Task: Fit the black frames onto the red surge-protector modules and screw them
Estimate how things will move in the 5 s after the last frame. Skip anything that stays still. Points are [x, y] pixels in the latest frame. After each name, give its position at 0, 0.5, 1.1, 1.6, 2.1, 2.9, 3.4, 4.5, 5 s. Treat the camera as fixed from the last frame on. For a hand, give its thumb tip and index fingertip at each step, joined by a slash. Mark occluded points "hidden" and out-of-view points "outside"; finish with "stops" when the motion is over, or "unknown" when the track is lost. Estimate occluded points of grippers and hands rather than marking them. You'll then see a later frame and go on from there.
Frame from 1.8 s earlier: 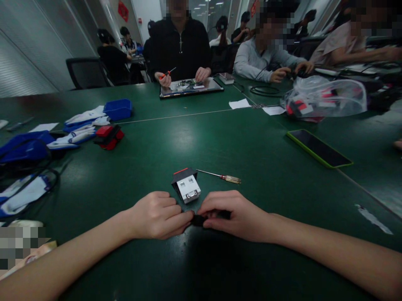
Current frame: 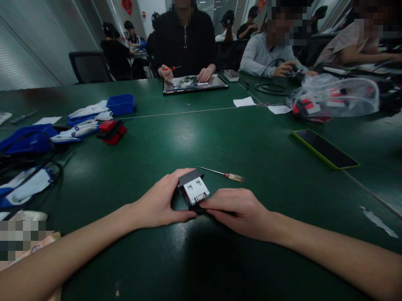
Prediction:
white and red surge-protector module with black frame: [194, 188] [193, 188] [193, 188] [194, 187] [193, 187] [195, 189] [197, 198] [194, 199] [186, 188]
small black clamp bracket: [199, 209] [199, 208] [200, 205] [200, 204] [200, 202] [202, 204] hidden [196, 215] [186, 198]
left hand: [191, 216]/[196, 173] [191, 214]/[195, 171] [192, 213]/[195, 172] [192, 211]/[194, 171] [191, 209]/[195, 170] [193, 210]/[196, 172] [196, 217]/[201, 182] [203, 219]/[201, 186] [197, 202]/[191, 179]
right hand: [212, 211]/[198, 209] [211, 212]/[197, 209] [211, 208]/[201, 205] [210, 201]/[207, 200] [209, 200]/[207, 199] [211, 202]/[208, 201] [211, 211]/[207, 211] [213, 221]/[206, 217] [225, 179]/[220, 170]

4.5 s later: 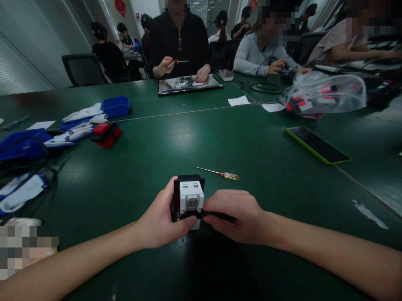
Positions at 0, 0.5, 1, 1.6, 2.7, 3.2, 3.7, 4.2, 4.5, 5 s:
white and red surge-protector module with black frame: [189, 199] [180, 189] [174, 182] [177, 182] stops
small black clamp bracket: [190, 215] [181, 199] [175, 186] [178, 185] [179, 185] [180, 186] [180, 187] stops
small screwdriver: [219, 173] [216, 172] [219, 170] [219, 210] [220, 211] [220, 211] [222, 212] [223, 214] stops
left hand: [197, 219]/[195, 186] [191, 202]/[186, 179] [185, 188]/[180, 173] [187, 187]/[181, 171] [188, 187]/[182, 170] [187, 189]/[182, 170] [188, 188]/[183, 169] [188, 191]/[183, 170] stops
right hand: [207, 221]/[200, 217] [220, 178]/[215, 170] [232, 184]/[220, 179] [242, 240]/[230, 236] [242, 237]/[228, 235] [241, 239]/[229, 236] [232, 230]/[222, 225] [237, 233]/[225, 225] [237, 233]/[226, 224] [236, 232]/[223, 223]

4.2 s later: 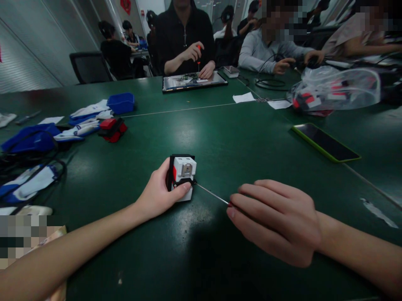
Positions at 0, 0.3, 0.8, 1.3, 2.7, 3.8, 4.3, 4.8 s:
white and red surge-protector module with black frame: [183, 176] [183, 176] [183, 175] [175, 172] [180, 178] [183, 174] [189, 171] [183, 159]
small black clamp bracket: [184, 181] [184, 181] [184, 182] [179, 180] [185, 189] [186, 188] [185, 187] [175, 168]
small screwdriver: [227, 203] [228, 203] [229, 202] [226, 199] [213, 216] [214, 218] [223, 225] [234, 234]
left hand: [192, 183]/[187, 164] [192, 183]/[187, 164] [191, 185]/[187, 166] [186, 181]/[182, 164] [191, 190]/[187, 165] [192, 191]/[187, 166] [191, 187]/[185, 166] [183, 171]/[175, 153]
right hand: [240, 223]/[228, 215] [240, 222]/[230, 214] [239, 221]/[227, 212] [236, 214]/[226, 209] [226, 232]/[220, 230] [221, 242]/[216, 227] unknown

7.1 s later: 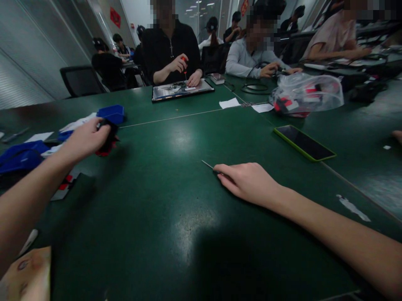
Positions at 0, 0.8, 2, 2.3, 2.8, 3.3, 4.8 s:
black rectangular frame: [109, 134] [208, 193] [207, 196] stops
red surge-protector module: [107, 148] [107, 148] [100, 132] [146, 156] [176, 193] [176, 193] [183, 194]
left hand: [120, 129]/[115, 127] [154, 146]/[152, 144] [112, 133]/[92, 135] [152, 153]/[146, 144] [181, 175]/[174, 166] unknown
right hand: [220, 177]/[215, 172] [211, 193]/[211, 194] [210, 194]/[210, 196] [211, 195]/[211, 196] [212, 196]/[212, 196] [212, 196]/[212, 198] [210, 195]/[207, 193]

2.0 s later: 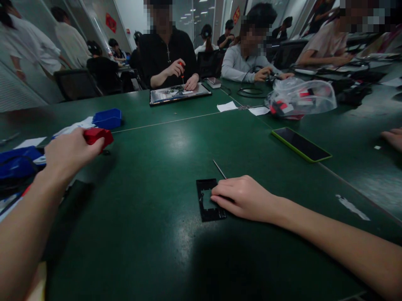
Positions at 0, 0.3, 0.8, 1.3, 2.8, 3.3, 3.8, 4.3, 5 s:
black rectangular frame: [210, 200] [210, 200] [210, 200] [210, 200] [209, 201] [207, 201] [207, 194] [206, 189] [211, 188]
red surge-protector module: [98, 137] [147, 160] [179, 198] [178, 199] [185, 199] [188, 205] [188, 206] [188, 205] [190, 208]
left hand: [110, 138]/[89, 140] [152, 158]/[145, 148] [183, 180]/[175, 170] unknown
right hand: [213, 199]/[212, 201] [214, 199]/[214, 201] [215, 200]/[215, 201] [215, 201]/[215, 202] [214, 200]/[210, 198] [213, 200]/[210, 195] [217, 191]/[209, 187] [217, 193]/[209, 175] [213, 197]/[210, 166]

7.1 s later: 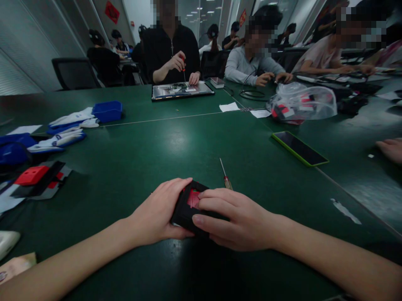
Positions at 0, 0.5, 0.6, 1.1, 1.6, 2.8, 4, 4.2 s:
red surge-protector module: [194, 202] [193, 202] [194, 202] [195, 200] [195, 202] [196, 201] [199, 210] [200, 211]
right hand: [212, 230]/[193, 223] [209, 245]/[191, 223] [210, 245]/[192, 223] [211, 221]/[192, 218] [215, 218]/[198, 218] [216, 210]/[196, 209] [209, 225]/[197, 197] [210, 223]/[200, 197]

